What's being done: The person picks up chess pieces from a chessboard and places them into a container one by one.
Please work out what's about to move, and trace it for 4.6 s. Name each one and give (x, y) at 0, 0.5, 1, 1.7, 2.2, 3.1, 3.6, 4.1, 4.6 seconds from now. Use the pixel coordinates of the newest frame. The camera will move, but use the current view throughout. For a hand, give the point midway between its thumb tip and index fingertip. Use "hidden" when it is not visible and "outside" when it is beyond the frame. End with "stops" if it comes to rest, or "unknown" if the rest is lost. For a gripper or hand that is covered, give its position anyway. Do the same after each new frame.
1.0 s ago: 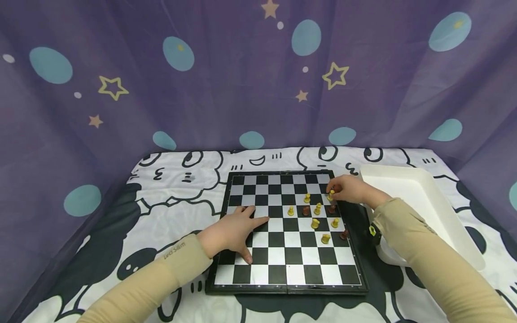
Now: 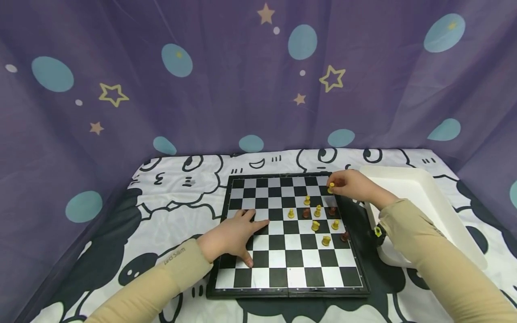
yellow chess pawn: (331, 188) (341, 179) (358, 169) (382, 172) (382, 181) (377, 186) stops
right hand: (324, 189) (334, 181) (349, 170) (372, 173) (373, 182) (369, 187) (372, 185) (377, 181) (368, 181)

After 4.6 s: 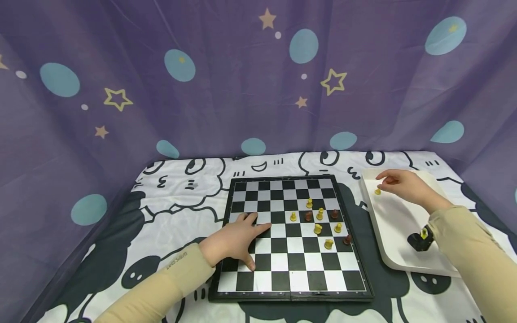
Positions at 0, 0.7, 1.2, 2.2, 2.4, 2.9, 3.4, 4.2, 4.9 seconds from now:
dark brown chess pawn: (334, 214) (334, 214) (334, 214) (334, 214) (334, 214) (334, 214) (335, 213) (333, 212) (333, 203)
right hand: (370, 184) (351, 187) (338, 194) (327, 207) (327, 209) (326, 213) (327, 214) (328, 213) (327, 203)

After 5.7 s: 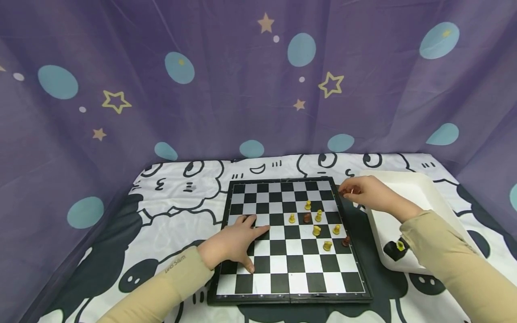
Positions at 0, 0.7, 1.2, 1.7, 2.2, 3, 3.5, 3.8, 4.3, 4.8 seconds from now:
dark brown chess pawn: (343, 193) (364, 181) (378, 180) (386, 185) (388, 190) stops
right hand: (336, 195) (359, 183) (373, 181) (381, 184) (383, 190) (380, 192) (380, 189) (384, 190) (386, 189) (377, 188)

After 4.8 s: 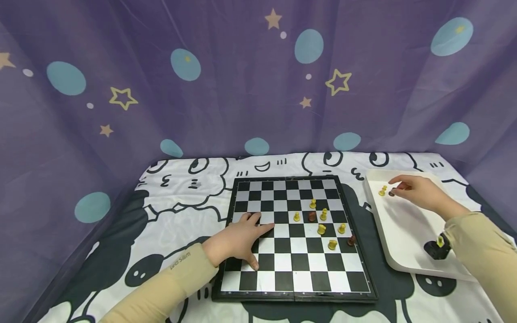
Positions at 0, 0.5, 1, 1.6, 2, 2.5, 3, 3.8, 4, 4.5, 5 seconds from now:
yellow chess pawn: (342, 229) (342, 229) (342, 229) (342, 229) (342, 229) (342, 229) (342, 227) (341, 226) (339, 223) (338, 214) (339, 212)
right hand: (384, 188) (371, 191) (358, 195) (337, 208) (333, 217) (333, 224) (332, 228) (333, 228) (333, 225) (331, 215) (332, 212)

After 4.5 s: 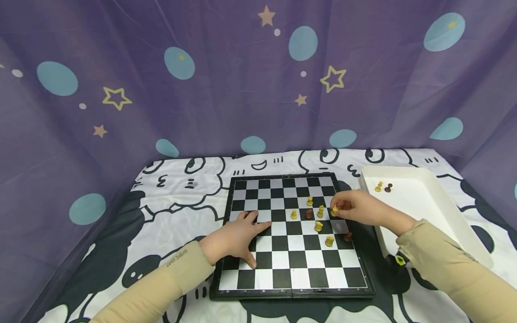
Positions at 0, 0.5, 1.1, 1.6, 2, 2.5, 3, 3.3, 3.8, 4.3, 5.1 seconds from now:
yellow chess pawn: (334, 211) (336, 209) (347, 192) (363, 180) (381, 176) (398, 173) (403, 180) (402, 185) (399, 187) stops
right hand: (328, 212) (329, 209) (341, 194) (356, 182) (372, 177) (388, 174) (394, 181) (395, 186) (392, 187) (391, 188) (398, 187)

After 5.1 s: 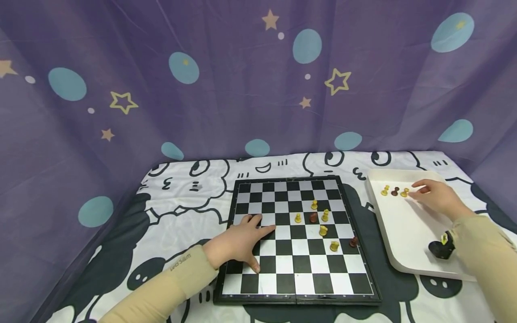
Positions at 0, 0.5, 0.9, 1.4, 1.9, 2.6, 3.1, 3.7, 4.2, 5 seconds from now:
right hand: (405, 190) (401, 187) (393, 187) (379, 189) (363, 195) (349, 213) (344, 226) (343, 242) stops

